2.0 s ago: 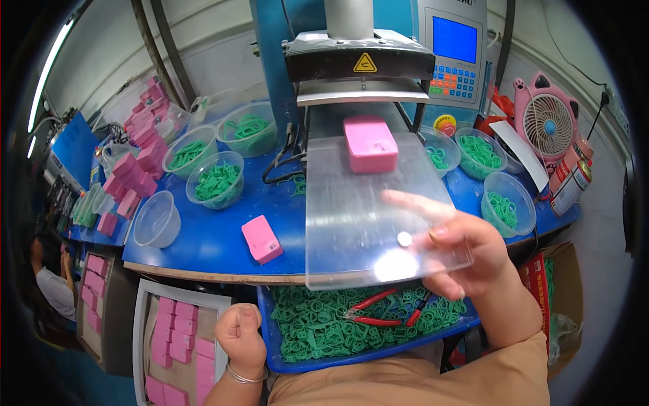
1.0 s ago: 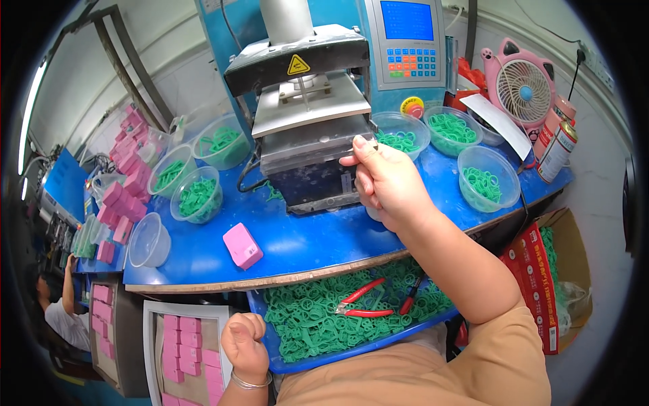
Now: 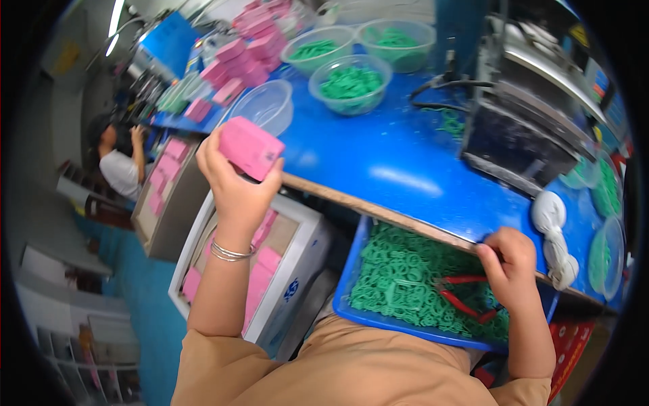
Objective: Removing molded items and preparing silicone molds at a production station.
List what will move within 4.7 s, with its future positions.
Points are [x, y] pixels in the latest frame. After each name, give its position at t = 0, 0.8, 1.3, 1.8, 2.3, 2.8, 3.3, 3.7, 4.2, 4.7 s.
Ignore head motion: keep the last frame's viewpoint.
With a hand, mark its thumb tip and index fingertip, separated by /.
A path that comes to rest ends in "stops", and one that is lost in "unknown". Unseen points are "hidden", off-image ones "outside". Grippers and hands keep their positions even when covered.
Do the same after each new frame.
pink silicone mold: [250, 148] [283, 228] stops
pink silicone mold with yellow cavity: [269, 260] [269, 260] [263, 261] [425, 331] [441, 307] [452, 295] [417, 312] [414, 330] [443, 336] [415, 339]
pink and yellow mold insert: hidden hidden hidden hidden hidden hidden [429, 312] [431, 326] [502, 231] [505, 227]
left hand: [275, 162]/[224, 128] [274, 238]/[272, 226] [266, 271]/[263, 251] [426, 336]/[443, 309] [452, 348]/[459, 303] [462, 334]/[477, 290] [405, 312]/[409, 294] [397, 314]/[405, 299] [409, 338]/[422, 332] [365, 358]/[416, 344]
right hand: [478, 249]/[488, 252] [493, 264]/[500, 270] [490, 261]/[498, 271] [403, 337]/[420, 268] [439, 313]/[443, 304] [449, 313]/[448, 309] [447, 299]/[433, 326] [469, 315]/[445, 337] [514, 227]/[523, 218] [499, 241]/[512, 223]

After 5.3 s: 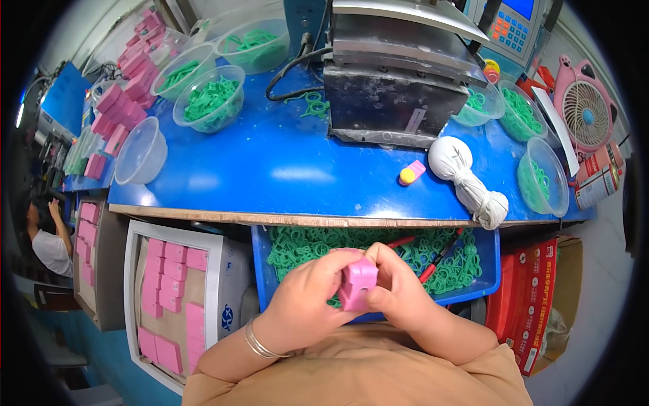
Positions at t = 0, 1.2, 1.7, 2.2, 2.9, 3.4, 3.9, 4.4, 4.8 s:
pink silicone mold with yellow cavity: [358, 284] [358, 287] [359, 284] [349, 287] [317, 285] [332, 297] [328, 296] [323, 286] [313, 287]
green molded ring: hidden hidden [353, 287] [337, 286] [325, 288] [338, 291] [334, 287] [330, 295] [348, 291]
left hand: [374, 311]/[358, 252] [349, 296]/[328, 270] [344, 293]/[323, 264] [324, 321]/[355, 250] [276, 239]/[320, 232] [303, 245]/[334, 238] [294, 240]/[343, 251] [283, 259]/[319, 251] [308, 314]/[297, 256]
right hand: [356, 289]/[371, 275] [393, 273]/[384, 271] [400, 255]/[382, 258] [407, 257]/[372, 274] [347, 330]/[367, 309] [356, 289]/[343, 271] [358, 282]/[356, 282] [344, 311]/[338, 291] [336, 315]/[339, 299]

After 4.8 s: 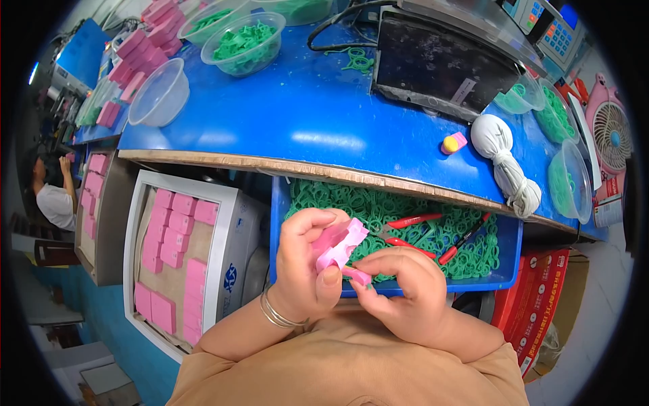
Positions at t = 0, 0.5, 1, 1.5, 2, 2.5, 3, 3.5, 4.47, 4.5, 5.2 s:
pink silicone mold with yellow cavity: [341, 249] [337, 294] [346, 284] [341, 284] [342, 285] [346, 293] [348, 293] [347, 292] [349, 298] [339, 292] [348, 284]
green molded ring: [375, 259] [394, 257] [360, 258] [348, 247] [347, 251] [358, 259] [372, 269] [374, 271] [398, 256] [418, 249] hidden
red-handled cutters: [406, 232] [406, 232] [404, 235] [406, 254] [400, 264] [397, 247] stops
left hand: [335, 279]/[325, 213] [363, 286]/[366, 245] [357, 268]/[365, 246] [352, 259]/[352, 232] [352, 260]/[355, 238] [361, 274]/[363, 246] [374, 292]/[376, 253] [373, 291]/[377, 252] [335, 254]/[351, 231] [315, 237]/[339, 225] [345, 292]/[357, 258]
right hand: [357, 285]/[364, 267] [403, 255]/[410, 247] [411, 259]/[418, 249] [418, 266]/[424, 275] [403, 281]/[409, 286] [399, 249]/[410, 237] [387, 265]/[386, 278] [392, 268]/[392, 277] [407, 268]/[416, 256] [416, 262]/[427, 250] [486, 143]/[489, 135]

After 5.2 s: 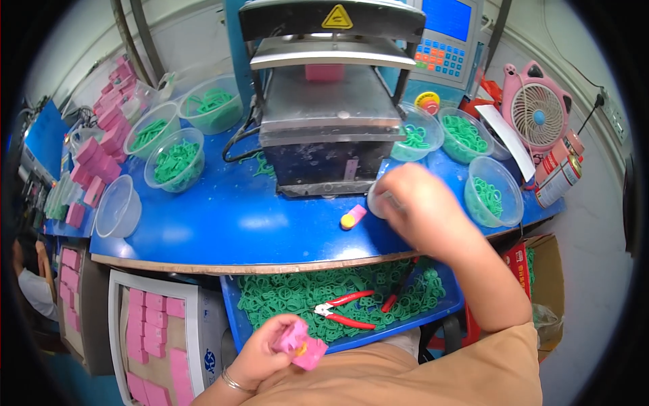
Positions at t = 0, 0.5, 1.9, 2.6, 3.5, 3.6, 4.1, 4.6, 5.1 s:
pink silicone mold with yellow cavity: [301, 346] [303, 331] [314, 346] [319, 344] [314, 336] [312, 335] [314, 339] [325, 364] [326, 359]
pink and yellow mold insert: [353, 217] [341, 260] [345, 295] [329, 302] [350, 298] [339, 318] [319, 333] [328, 340] [335, 347]
left hand: [301, 353]/[303, 325] [310, 327]/[311, 307] [312, 338]/[300, 320] [320, 343]/[311, 324] [304, 341]/[300, 324] [298, 339]/[293, 326] [300, 343]/[310, 324] [322, 359]/[324, 339] [329, 360]/[324, 343]
right hand: [384, 204]/[386, 195] [346, 273]/[339, 251] [347, 303]/[338, 291] [346, 312]/[331, 310] [351, 306]/[352, 281] [344, 315]/[341, 297] [344, 343]/[336, 330] [318, 344]/[333, 335] [321, 320]/[340, 335]

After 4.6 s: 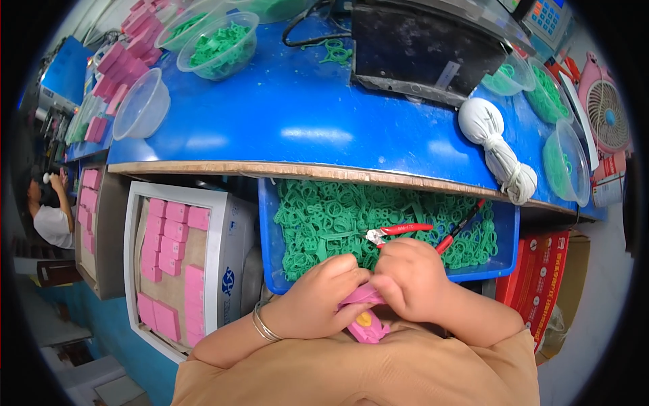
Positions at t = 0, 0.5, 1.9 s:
pink silicone mold with yellow cavity: [365, 309] [366, 302] [361, 275]
left hand: [361, 301]/[369, 278] [367, 304]/[367, 282] [364, 278]/[363, 253]
right hand: [364, 283]/[383, 274] [374, 254]/[388, 276] [364, 276]/[367, 261]

